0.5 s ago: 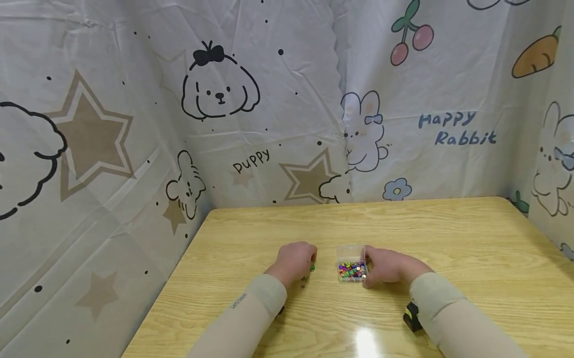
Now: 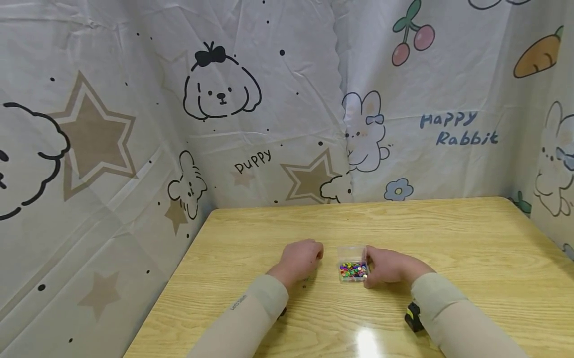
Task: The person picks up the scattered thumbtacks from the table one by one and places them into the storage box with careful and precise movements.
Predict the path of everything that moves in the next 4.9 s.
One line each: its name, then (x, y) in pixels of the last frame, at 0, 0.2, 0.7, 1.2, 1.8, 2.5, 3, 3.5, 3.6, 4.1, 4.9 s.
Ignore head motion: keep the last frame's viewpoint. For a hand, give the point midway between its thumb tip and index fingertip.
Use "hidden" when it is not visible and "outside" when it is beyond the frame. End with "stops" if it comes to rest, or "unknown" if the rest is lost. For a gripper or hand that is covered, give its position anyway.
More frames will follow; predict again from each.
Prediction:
left hand: (312, 255) (319, 257) (333, 266) (334, 269) (333, 265) (310, 256) (308, 260) (307, 260) (307, 260) (315, 259) (334, 266)

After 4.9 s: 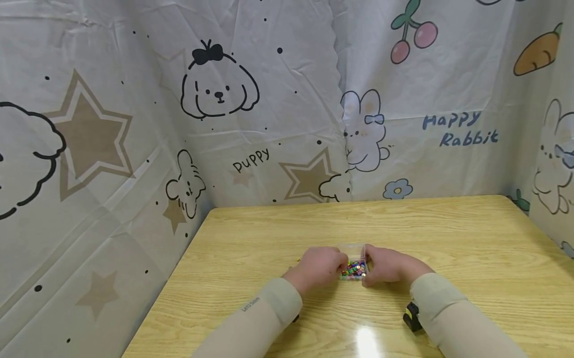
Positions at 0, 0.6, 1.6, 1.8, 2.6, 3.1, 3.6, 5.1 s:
left hand: (332, 266) (336, 267) (305, 256) (303, 258) (308, 261) (325, 262) (334, 264) (297, 259)

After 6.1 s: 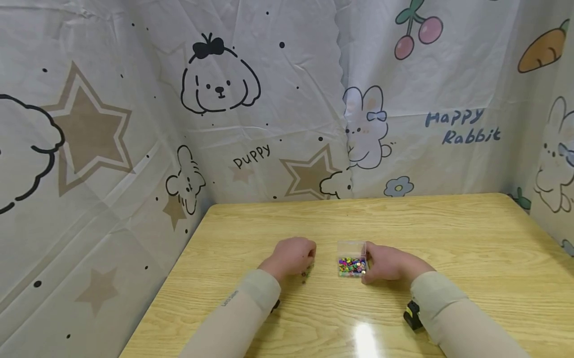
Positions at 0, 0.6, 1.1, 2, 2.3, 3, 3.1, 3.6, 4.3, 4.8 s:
left hand: (305, 256) (328, 260) (334, 265) (302, 258) (300, 260) (303, 258) (305, 257) (313, 254) (324, 255) (332, 259)

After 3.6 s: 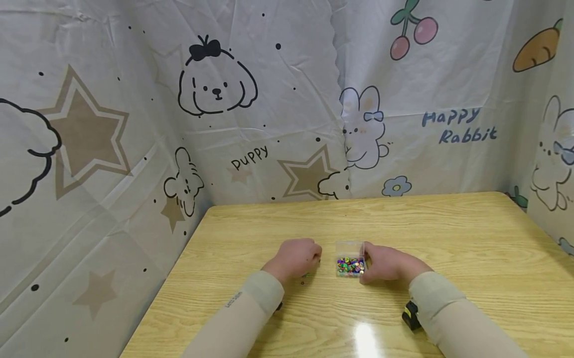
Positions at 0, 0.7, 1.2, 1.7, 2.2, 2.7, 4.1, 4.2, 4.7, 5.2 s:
left hand: (311, 254) (322, 255) (330, 260) (331, 264) (330, 262) (313, 255) (291, 255) (291, 255) (295, 253) (310, 255)

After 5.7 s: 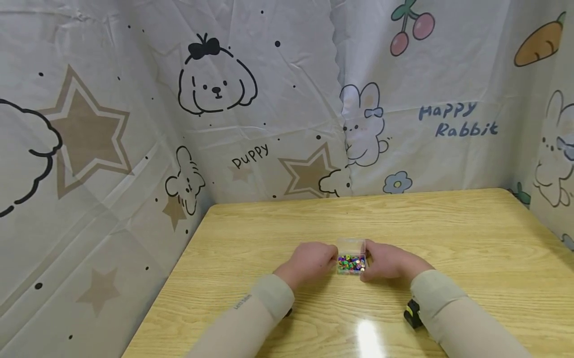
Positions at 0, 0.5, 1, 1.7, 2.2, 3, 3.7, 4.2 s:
left hand: (326, 258) (332, 258) (330, 262) (316, 250) (290, 247) (284, 258) (289, 254) (301, 254)

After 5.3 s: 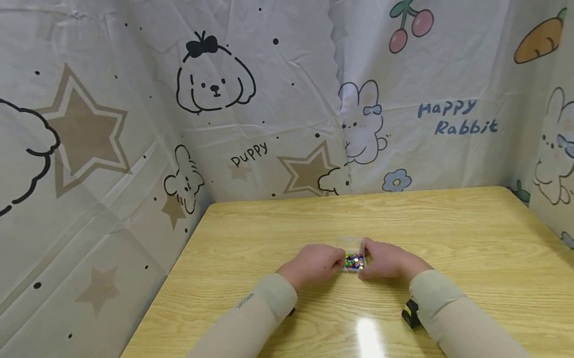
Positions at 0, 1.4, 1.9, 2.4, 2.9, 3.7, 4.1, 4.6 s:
left hand: (331, 261) (309, 252) (289, 255) (286, 259) (289, 255) (308, 254) (319, 255) (326, 257)

